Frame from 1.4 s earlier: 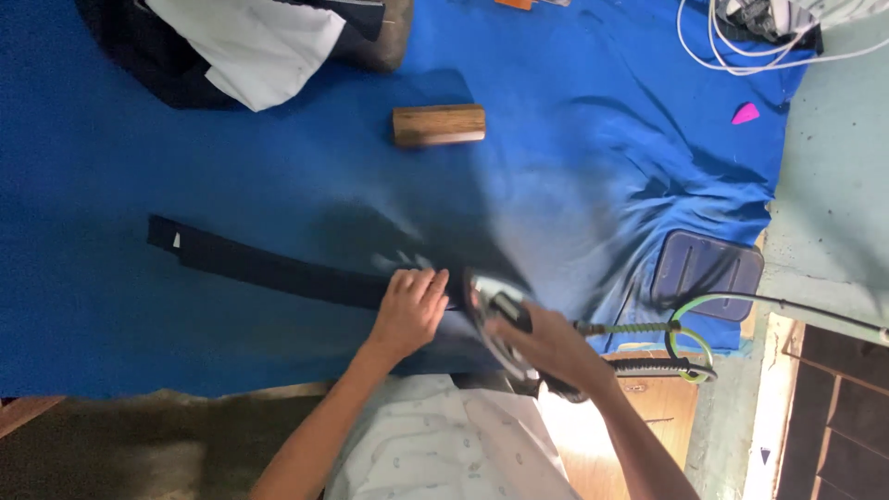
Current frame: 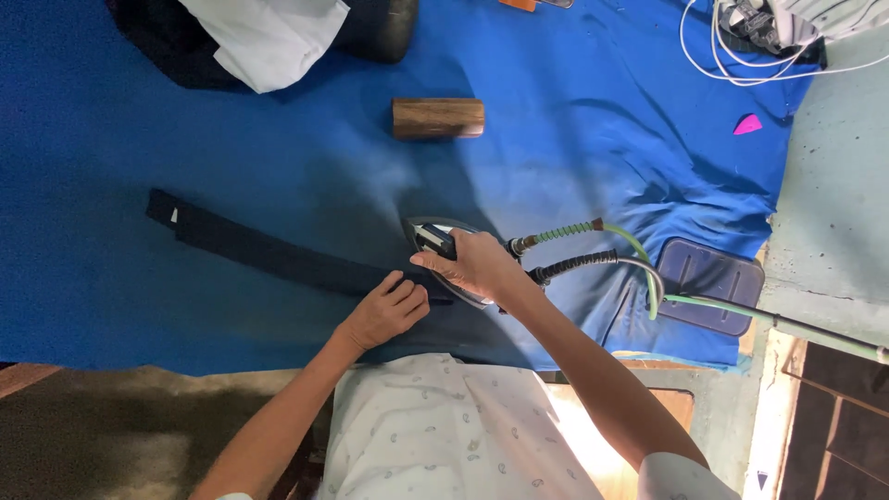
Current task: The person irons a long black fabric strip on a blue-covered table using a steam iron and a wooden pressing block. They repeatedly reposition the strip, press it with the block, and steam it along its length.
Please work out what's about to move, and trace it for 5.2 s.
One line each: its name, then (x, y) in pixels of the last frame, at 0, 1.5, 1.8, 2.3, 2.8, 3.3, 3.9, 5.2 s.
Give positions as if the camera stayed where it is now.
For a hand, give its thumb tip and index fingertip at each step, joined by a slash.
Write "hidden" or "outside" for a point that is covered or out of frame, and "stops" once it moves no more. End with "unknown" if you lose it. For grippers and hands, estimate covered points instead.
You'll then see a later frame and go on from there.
steam iron: (458, 261) (434, 281) (428, 281) (418, 282) (408, 282) (384, 273) (351, 276) (356, 283)
wooden pressing block: (438, 118) (438, 118) (438, 118) (438, 118) (438, 118) (438, 118) (438, 118) (444, 147)
left hand: (428, 298)/(423, 299) (377, 287)/(386, 307) (373, 289)/(370, 297) (352, 279)/(361, 302) (344, 282)/(336, 289) (320, 273)/(324, 287) (284, 264)/(286, 276) (441, 167)/(460, 123)
right hand: (415, 258)/(454, 258) (391, 281)/(432, 280) (380, 281)/(421, 276) (371, 284)/(411, 272) (363, 281)/(407, 278) (336, 281)/(384, 276) (302, 285)/(352, 290) (279, 301)/(318, 299)

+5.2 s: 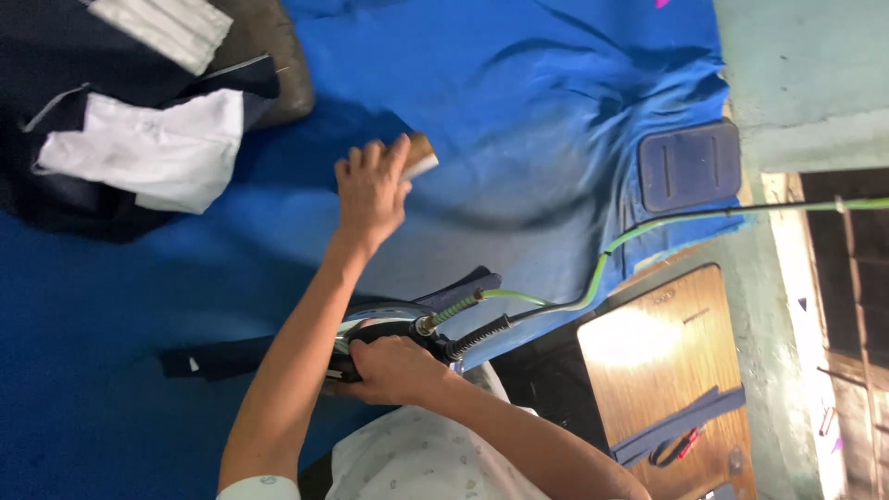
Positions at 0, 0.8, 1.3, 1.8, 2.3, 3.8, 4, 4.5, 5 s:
steam iron: (389, 337) (548, 325) (577, 285) (527, 280) (365, 317) (309, 351) (335, 336) (313, 343) (287, 347)
wooden pressing block: (396, 162) (437, 312) (439, 313) (363, 261) (293, 228) stops
long black fabric strip: (339, 339) (339, 339) (339, 339) (339, 339) (339, 339) (323, 338) (324, 338) (325, 335) (289, 350)
left hand: (405, 186)/(403, 138) (443, 320)/(453, 295) (455, 326)/(460, 300) (388, 300)/(379, 270) (266, 384)/(281, 381) (266, 360)/(282, 370) (278, 354)/(291, 366) (279, 358)/(285, 360) (233, 366)/(241, 398)
right hand: (334, 396)/(363, 368) (524, 366)/(556, 347) (546, 281)/(571, 290) (514, 307)/(530, 292) (332, 357)/(366, 306) (269, 372)/(324, 345) (297, 342)/(348, 325) (283, 377)/(323, 345) (248, 369)/(308, 348)

